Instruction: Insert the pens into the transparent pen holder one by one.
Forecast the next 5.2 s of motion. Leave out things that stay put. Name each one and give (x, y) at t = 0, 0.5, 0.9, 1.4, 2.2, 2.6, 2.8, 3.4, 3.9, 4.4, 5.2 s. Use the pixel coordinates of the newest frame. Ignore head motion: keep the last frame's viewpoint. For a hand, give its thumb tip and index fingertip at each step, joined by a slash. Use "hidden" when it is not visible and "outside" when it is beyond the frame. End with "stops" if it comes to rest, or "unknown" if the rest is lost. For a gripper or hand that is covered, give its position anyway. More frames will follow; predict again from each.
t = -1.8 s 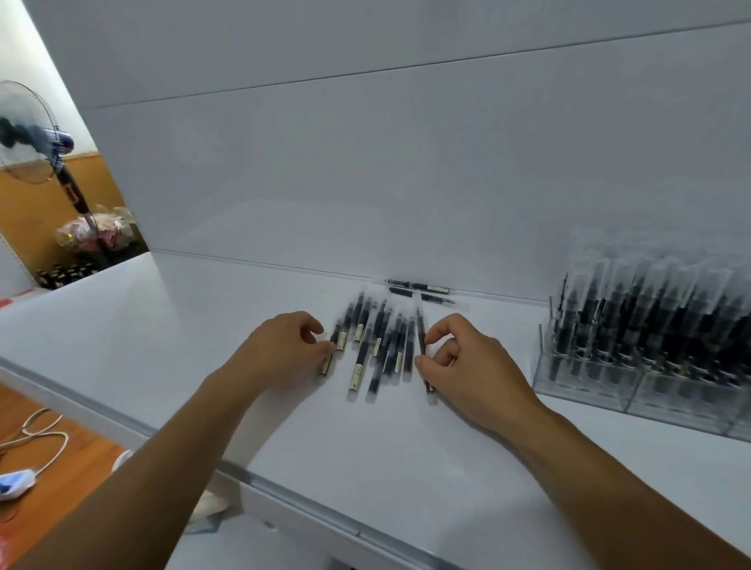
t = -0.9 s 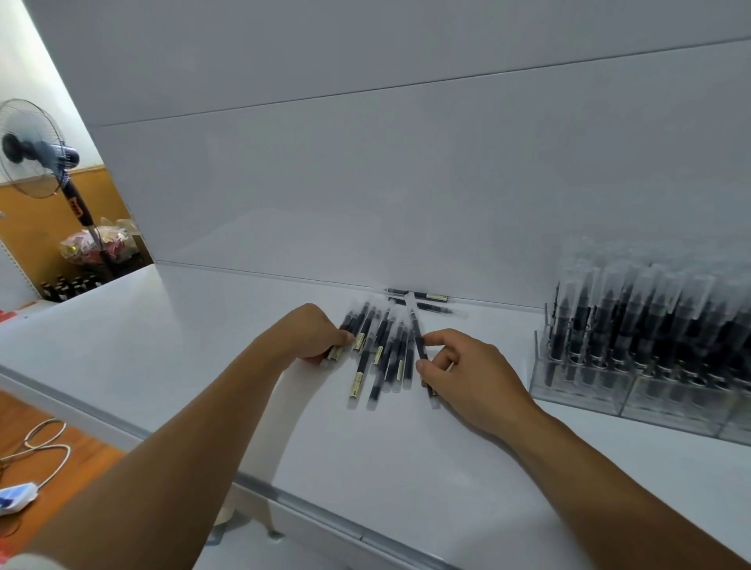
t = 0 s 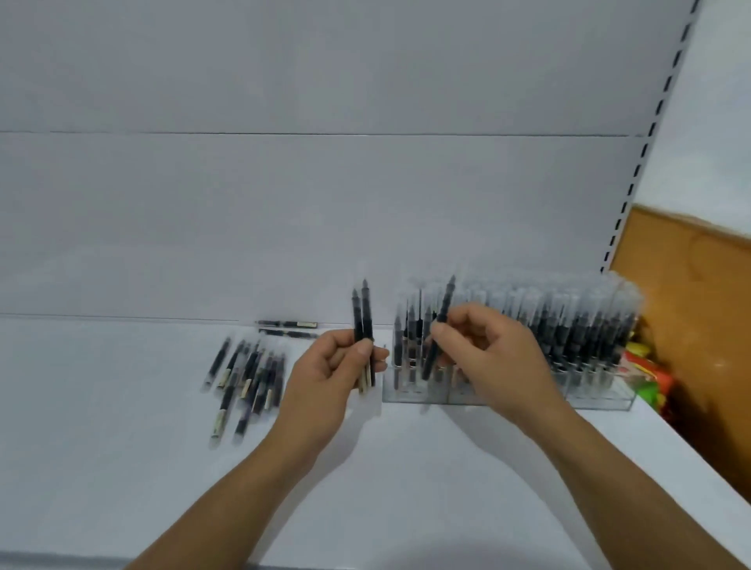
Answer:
black pen with clear cap: (439, 327) (432, 313) (423, 317) (419, 345) hidden hidden hidden hidden hidden hidden hidden
black pen with clear cap: (368, 329) (382, 349) (385, 349) (389, 351) (440, 321) (433, 345) hidden hidden hidden hidden hidden
black pen with clear cap: (358, 335) (373, 352) (376, 353) (380, 352) (387, 356) (389, 358) (397, 360) (459, 315) (445, 343) hidden hidden
left hand: (362, 343)/(371, 341) (380, 364)/(387, 361) (380, 364)/(389, 362) (386, 365)/(392, 362) (392, 369)/(399, 368) (395, 370)/(401, 368) (401, 376)/(409, 376) (405, 377)/(388, 341) (402, 379)/(391, 346) (339, 356)/(340, 333) (227, 360)/(211, 371)
right hand: (433, 326)/(436, 333) (425, 315)/(433, 313) (416, 314)/(423, 313) (412, 347)/(422, 357) (440, 302)/(447, 309) (430, 342)/(440, 353) (413, 347)/(419, 353) (464, 291)/(471, 301) (442, 332)/(454, 344) (356, 402)/(358, 407) (270, 401)/(289, 407)

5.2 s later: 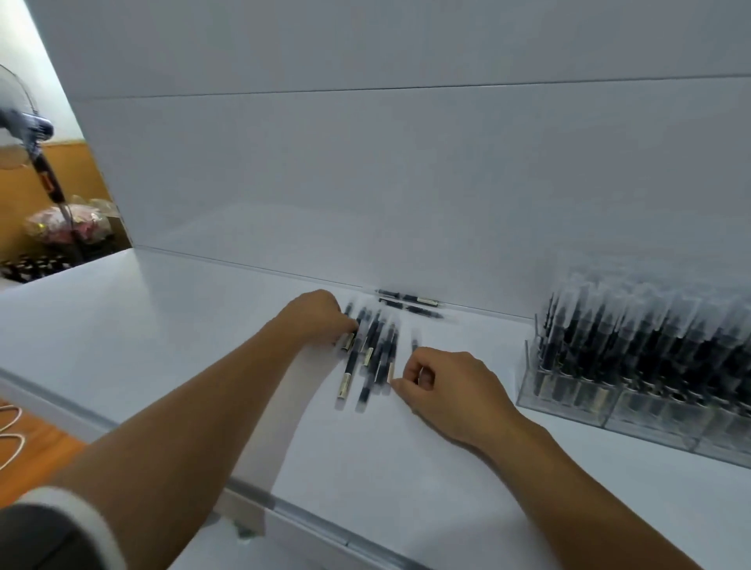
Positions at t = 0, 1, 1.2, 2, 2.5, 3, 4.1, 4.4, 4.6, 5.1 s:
black pen with clear cap: (415, 358) (426, 320) (478, 310) (719, 329) (661, 367) hidden hidden hidden hidden hidden
black pen with clear cap: (361, 334) (374, 304) (432, 317) (586, 360) (596, 360) (622, 366) (664, 366) hidden hidden hidden
black pen with clear cap: (353, 330) (365, 307) (422, 321) (570, 359) (578, 360) (595, 368) (589, 367) (606, 377) (620, 380) (743, 342)
left hand: (350, 324)/(335, 331) (375, 312)/(377, 312) (434, 324)/(440, 320) (577, 379)/(581, 371) (584, 386)/(590, 376) (606, 398)/(614, 387) (596, 392)/(605, 382) (612, 404)/(629, 392) (626, 412)/(643, 395) (634, 463)/(632, 400)
right hand: (394, 375)/(411, 385) (417, 344)/(421, 334) (457, 334)/(468, 328) (686, 331)/(685, 336) (625, 362)/(667, 389) (623, 382)/(628, 388) (669, 366)/(680, 379) (635, 383)/(637, 383) (641, 366)/(651, 387) outside

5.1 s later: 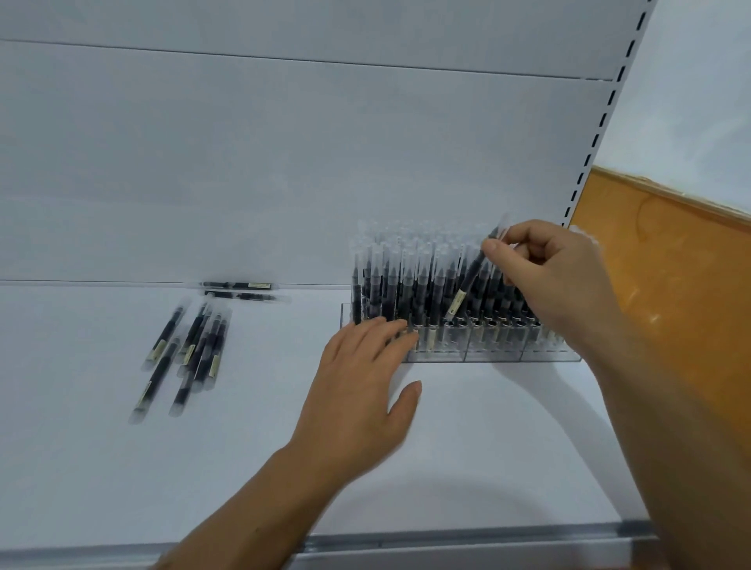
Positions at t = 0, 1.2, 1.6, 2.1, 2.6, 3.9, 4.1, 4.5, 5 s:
black pen with clear cap: (217, 349) (217, 349) (217, 349) (217, 349) (217, 349) (262, 318) (367, 324) (495, 322) (492, 271)
black pen with clear cap: (165, 334) (165, 334) (165, 334) (153, 359) (158, 362) (183, 312) (284, 319) (428, 324) (438, 329)
black pen with clear cap: (156, 380) (156, 380) (156, 380) (157, 370) (162, 368) (199, 319) (295, 322) (441, 325) (451, 331)
left hand: (418, 382)/(415, 334) (272, 326)/(280, 299) (137, 340)/(143, 314) (149, 380)/(157, 351) (167, 356)/(150, 355) (197, 320)/(202, 307) (295, 328)/(299, 314) (446, 337)/(439, 328) (455, 359)/(452, 343)
right hand: (485, 239)/(490, 250) (292, 362)/(301, 370) (199, 350)/(197, 334) (198, 360)/(190, 338) (204, 365)/(200, 366) (259, 320)/(253, 308) (360, 335)/(364, 332) (495, 321)/(501, 313) (491, 271)/(498, 268)

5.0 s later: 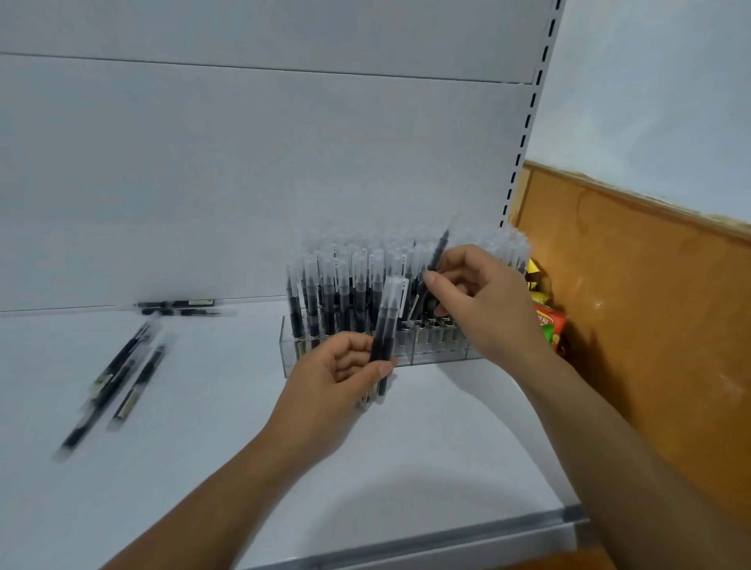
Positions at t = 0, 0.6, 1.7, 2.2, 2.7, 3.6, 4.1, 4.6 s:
black pen with clear cap: (429, 273) (409, 308) hidden hidden hidden hidden hidden hidden
black pen with clear cap: (379, 335) (374, 333) (431, 294) hidden hidden hidden hidden hidden
black pen with clear cap: (391, 336) (386, 335) (373, 335) (376, 334) (461, 273) (438, 302) hidden hidden
left hand: (393, 365)/(391, 349) (389, 363)/(385, 348) (388, 357)/(387, 346) (388, 361)/(386, 347) (398, 382)/(392, 342) (391, 389)/(388, 348) (305, 351)/(308, 317) (96, 366)/(94, 351)
right hand: (425, 274)/(432, 270) (406, 315)/(413, 321) (425, 280)/(432, 292) (398, 322)/(400, 325) (462, 250)/(471, 270) (428, 297)/(447, 313) (347, 374)/(355, 371) (141, 386)/(142, 357)

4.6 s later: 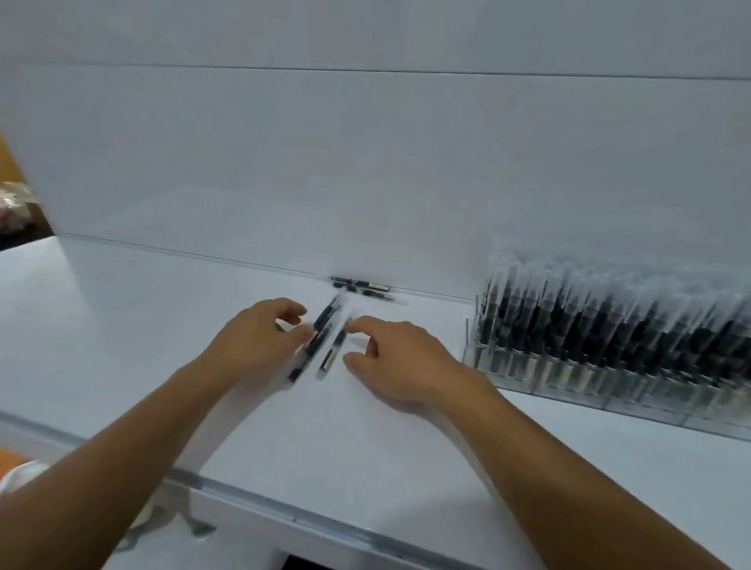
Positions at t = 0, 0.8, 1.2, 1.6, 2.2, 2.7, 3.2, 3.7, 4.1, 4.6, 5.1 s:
black pen with clear cap: (336, 347) (361, 371) (362, 352) (360, 320) (574, 361) outside (699, 345) (694, 359) hidden hidden hidden
black pen with clear cap: (322, 320) (312, 329) (318, 322) (320, 279) (522, 311) (649, 364) (647, 366) (646, 361) (713, 360) (712, 349) (700, 360)
black pen with clear cap: (322, 334) (322, 334) (308, 325) (310, 298) (517, 334) (641, 375) (627, 373) (629, 371) (622, 369) (631, 373) (632, 374)
left hand: (311, 322)/(309, 309) (322, 327)/(307, 329) (318, 321)/(305, 320) (319, 291)/(319, 297) (535, 338)/(515, 326) (680, 397)/(643, 380) (648, 408)/(648, 389) (647, 409)/(649, 395) (638, 400)/(647, 388) (645, 405)/(653, 391) (646, 404)/(654, 391)
right hand: (344, 349)/(343, 324) (351, 355)/(359, 359) (354, 340)/(367, 335) (355, 313)/(358, 307) (565, 358)/(581, 354) outside (696, 339)/(714, 339) (704, 367)/(704, 363) (725, 344)/(725, 349) (714, 337)/(727, 350) (707, 355)/(716, 373)

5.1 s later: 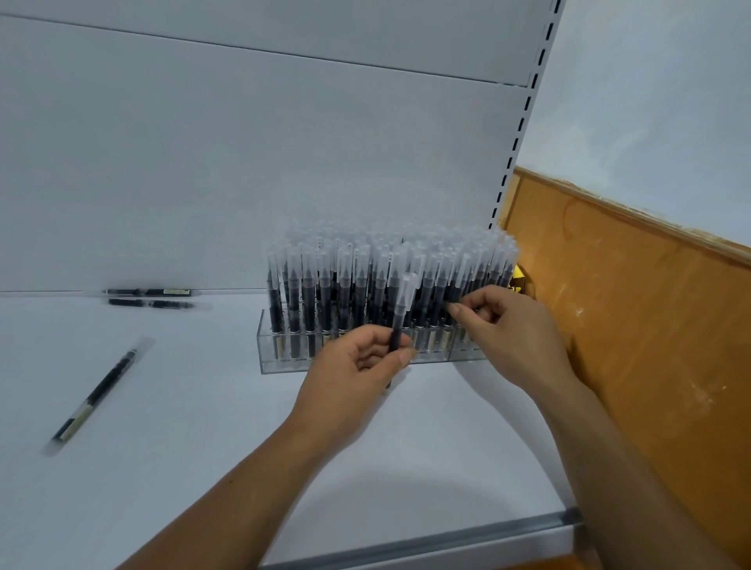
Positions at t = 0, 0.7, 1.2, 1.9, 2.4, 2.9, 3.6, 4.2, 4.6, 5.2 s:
black pen with clear cap: (397, 329) (493, 274) (466, 301) hidden hidden hidden hidden hidden hidden hidden
black pen with clear cap: (95, 396) (95, 396) (95, 396) (95, 396) (80, 382) (23, 347) (12, 326) (281, 309) (384, 306) (419, 315)
black pen with clear cap: (149, 291) (149, 291) (149, 291) (149, 291) (149, 291) (144, 293) (115, 322) (316, 332) (405, 303) (433, 317)
black pen with clear cap: (151, 303) (151, 303) (151, 303) (151, 303) (151, 303) (142, 303) (133, 321) (389, 326) (464, 380) (525, 265)
left hand: (410, 352)/(412, 340) (401, 356)/(404, 326) (392, 368)/(397, 335) (269, 337)/(281, 315) (78, 371)/(88, 351) outside/(26, 340) (29, 321)/(35, 327) (307, 300)/(319, 301) (400, 311)/(416, 313) (428, 327)/(441, 333)
right hand: (450, 301)/(458, 313) (499, 253)/(499, 272) (458, 290)/(475, 308) (395, 338)/(398, 348) (133, 352)/(125, 325) (134, 308)/(154, 299) (129, 342)/(128, 360) (373, 344)/(382, 302) (469, 372)/(435, 355) (514, 268)/(499, 274)

